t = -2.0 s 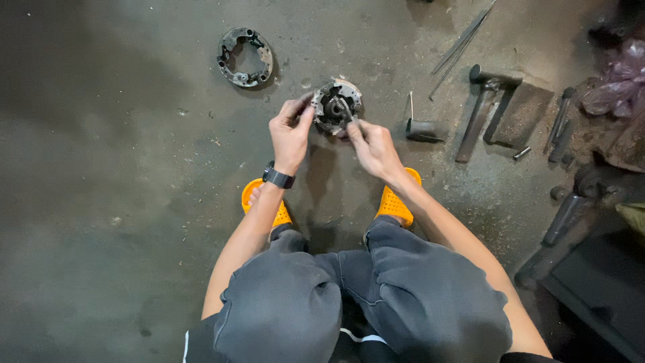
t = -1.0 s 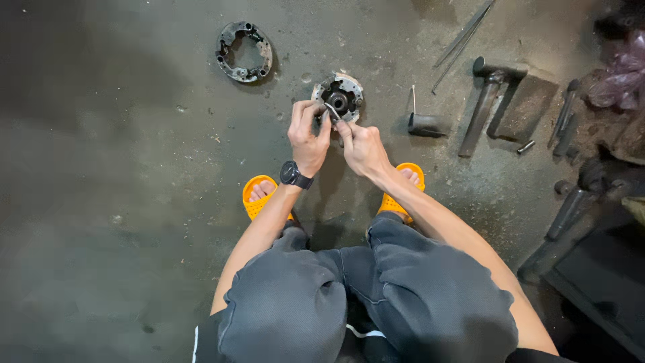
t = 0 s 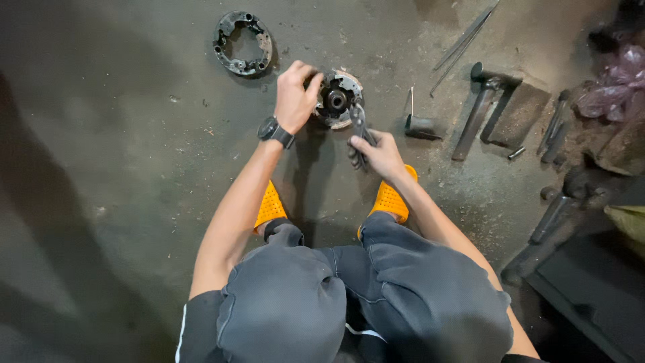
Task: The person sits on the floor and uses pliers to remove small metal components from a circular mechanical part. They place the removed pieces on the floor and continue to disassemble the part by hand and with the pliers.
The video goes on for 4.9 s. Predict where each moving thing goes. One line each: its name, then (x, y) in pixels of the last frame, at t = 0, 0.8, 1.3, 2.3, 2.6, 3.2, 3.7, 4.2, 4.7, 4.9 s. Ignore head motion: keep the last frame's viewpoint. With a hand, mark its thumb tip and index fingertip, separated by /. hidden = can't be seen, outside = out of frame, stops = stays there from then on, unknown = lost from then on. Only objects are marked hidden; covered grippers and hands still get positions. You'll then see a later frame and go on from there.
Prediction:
round clutch assembly with hub: (337, 99) (337, 98) (333, 96) (331, 95) (332, 95) (333, 104) (356, 65) stops
pliers: (361, 126) (349, 107) (343, 94) (340, 89) (345, 93) (331, 72) (413, 49) (421, 66) stops
ring of linked clutch shoes: (243, 44) (243, 44) (243, 44) (243, 44) (243, 44) (243, 44) (243, 44) (257, 76) (274, 112) (288, 142)
left hand: (320, 73)/(319, 77) (324, 88)/(322, 76) (322, 88)/(323, 73) (319, 84)/(319, 71) (320, 82)/(321, 72) (339, 125)/(310, 90) (349, 90)/(324, 37) (248, 67)/(236, 54) (254, 127)/(252, 112) (266, 144)/(278, 139)
right hand: (352, 139)/(351, 145) (351, 100)/(354, 108) (335, 81)/(339, 96) (335, 79)/(343, 93) (340, 78)/(350, 99) (334, 78)/(344, 85) (414, 61)/(422, 49) (290, 82)/(290, 64) (288, 117)/(286, 98) (292, 149)/(288, 136)

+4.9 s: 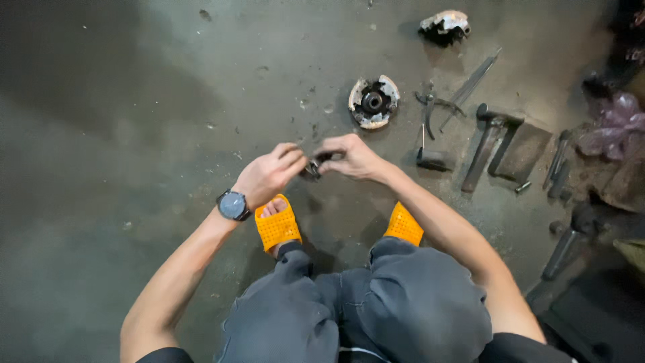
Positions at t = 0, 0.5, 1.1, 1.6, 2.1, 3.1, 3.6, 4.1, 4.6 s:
curved clutch shoe: hidden (293, 130) (299, 141) (307, 137) (314, 135) (283, 138) (304, 140) (314, 142) (317, 155)
curved clutch shoe: hidden (318, 143) (327, 143) (331, 134) (332, 152) (335, 146) stops
thin metal rod: (466, 94) (466, 94) (466, 94) (466, 94) (466, 94) hidden hidden (368, 153) (346, 159)
left hand: (294, 166)/(305, 162) (298, 138)/(292, 138) (306, 151)/(302, 149) (311, 148)/(312, 135) (321, 144)/(317, 135) (284, 141)/(281, 131) (303, 146)/(305, 127) (317, 148)/(317, 134) (330, 161)/(326, 145)
right hand: (317, 172)/(313, 159) (326, 107)/(326, 92) (330, 153)/(333, 148) (315, 147)/(317, 121) (328, 148)/(329, 142) (447, 73)/(447, 84) (484, 79)/(493, 82) (372, 160)/(360, 150) (342, 163)/(346, 162)

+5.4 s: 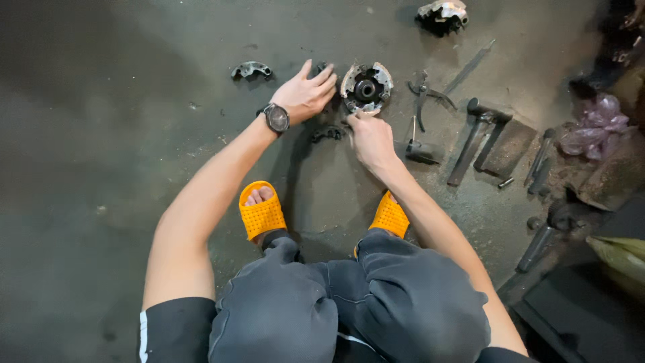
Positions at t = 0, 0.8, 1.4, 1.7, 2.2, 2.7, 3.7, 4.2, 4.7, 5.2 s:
curved clutch shoe: (324, 79) (296, 106) (290, 108) (295, 112) (269, 85) (269, 85) (269, 85) (269, 85) (258, 74) hidden
curved clutch shoe: (329, 133) (329, 133) (329, 133) (329, 133) (329, 133) (340, 138) (297, 124) (252, 76) hidden hidden
thin metal rod: (348, 123) (329, 120) (320, 132) (328, 128) (351, 113) (359, 161) (347, 133) (362, 148) (369, 136) (366, 144)
left hand: (326, 97)/(335, 85) (310, 121)/(299, 111) (307, 113)/(293, 113) (312, 109)/(308, 116) (308, 121)/(307, 113) (326, 134)/(336, 128) (311, 129)/(303, 118) (251, 92)/(261, 76) (240, 84)/(247, 66) (249, 93)/(240, 56)
right hand: (354, 134)/(353, 129) (336, 123)/(334, 118) (326, 138)/(323, 134) (329, 132)/(322, 118) (358, 119)/(352, 104) (341, 130)/(341, 138) (334, 133)/(336, 132) (359, 152)/(363, 138) (362, 134)/(372, 116) (255, 80)/(258, 70)

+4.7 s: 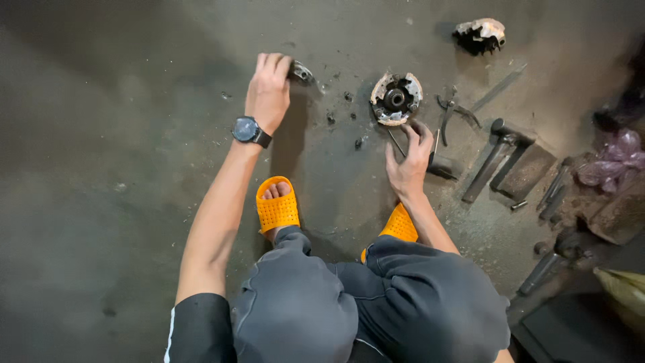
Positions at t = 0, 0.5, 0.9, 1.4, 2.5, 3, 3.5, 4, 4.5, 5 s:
round clutch assembly with hub: (396, 99) (396, 99) (396, 99) (396, 99) (396, 99) (396, 99) (388, 102) (356, 157) (333, 160) (330, 160)
thin metal rod: (397, 144) (393, 151) (389, 157) (385, 164) (385, 164) (390, 154) (394, 163) (398, 174) stops
left hand: (279, 79)/(289, 62) (286, 88)/(284, 52) (255, 185)/(245, 170) (263, 177)/(256, 163) (299, 119)/(303, 109) (326, 134)/(328, 132) (368, 121)/(403, 91) (324, 180)/(354, 148) (330, 178)/(328, 138) (318, 167)/(338, 141)
right hand: (391, 141)/(404, 125) (292, 76)/(296, 67) (291, 108)/(285, 106) (551, 70)/(558, 65) (336, 135)/(336, 112) (390, 161)/(397, 161) (375, 141)/(383, 126) (361, 146)/(368, 133) (341, 151)/(357, 140) (345, 188)/(351, 190)

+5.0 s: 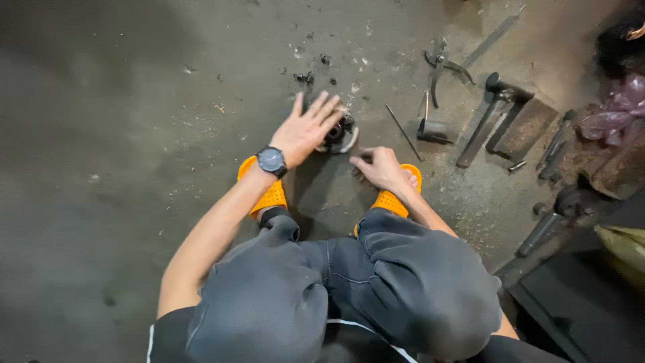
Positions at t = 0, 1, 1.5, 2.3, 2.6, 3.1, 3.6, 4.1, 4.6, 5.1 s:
round clutch assembly with hub: (336, 131) (333, 126) (332, 127) (334, 128) (337, 127) (369, 146) (368, 137) (365, 135) (377, 37) (374, 45)
small dark spring: (302, 78) (302, 78) (302, 78) (302, 78) (302, 78) (302, 78) (302, 78) (302, 78) (302, 78) (277, 76)
left hand: (322, 140)/(342, 111) (331, 152)/(323, 108) (332, 154)/(322, 110) (332, 154)/(324, 108) (335, 153)/(325, 109) (372, 183)/(362, 114) (370, 173)/(366, 104) (376, 166)/(365, 104) (380, 64)/(406, 26) (270, 85)/(274, 70)
right hand: (352, 161)/(359, 163) (358, 106)/(378, 110) (331, 89)/(329, 80) (346, 119)/(345, 105) (372, 122)/(368, 92) (396, 119)/(369, 122) (363, 166)/(374, 106) (357, 160)/(371, 105) (408, 123)/(411, 113) (433, 59)/(454, 58)

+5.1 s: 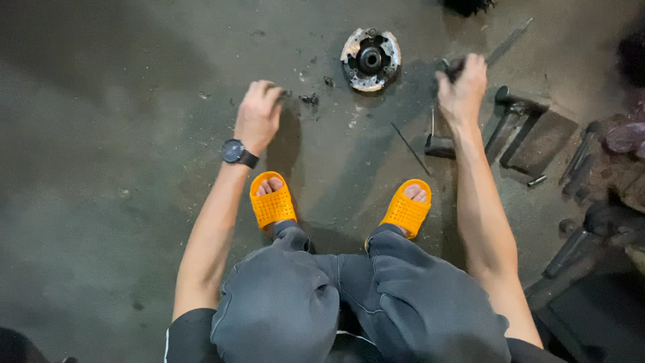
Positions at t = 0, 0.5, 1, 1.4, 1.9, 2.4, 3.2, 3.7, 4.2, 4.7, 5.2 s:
pliers: (453, 71) (436, 153) (350, 166) (352, 167) (350, 164) (346, 178) (411, 58) (405, 115) (400, 108) (454, 117) (366, 146)
small dark spring: (284, 94) (296, 110) (332, 144) (334, 148) (329, 148) (325, 163) (343, 105) (367, 91) (367, 93) hidden hidden
small dark spring: (310, 100) (310, 100) (310, 100) (310, 100) (310, 100) (310, 100) (310, 100) (310, 100) (310, 100) (305, 82) (326, 108)
left hand: (276, 103)/(279, 90) (301, 119)/(296, 107) (337, 155)/(335, 145) (345, 164)/(344, 153) (347, 164)/(346, 156) (342, 179)/(346, 169) (354, 106)/(354, 107) (373, 88)/(368, 88) (374, 91)/(367, 92) (312, 76)/(315, 68) (328, 109)/(332, 101)
right hand: (437, 71)/(457, 70) (442, 136)/(444, 139) (352, 174)/(353, 180) (351, 176)/(344, 171) (350, 177)/(359, 177) (343, 187)/(355, 199) (402, 71)/(399, 71) (397, 124)/(387, 130) (397, 120)/(389, 127) (437, 109)/(430, 104) (364, 152)/(359, 149)

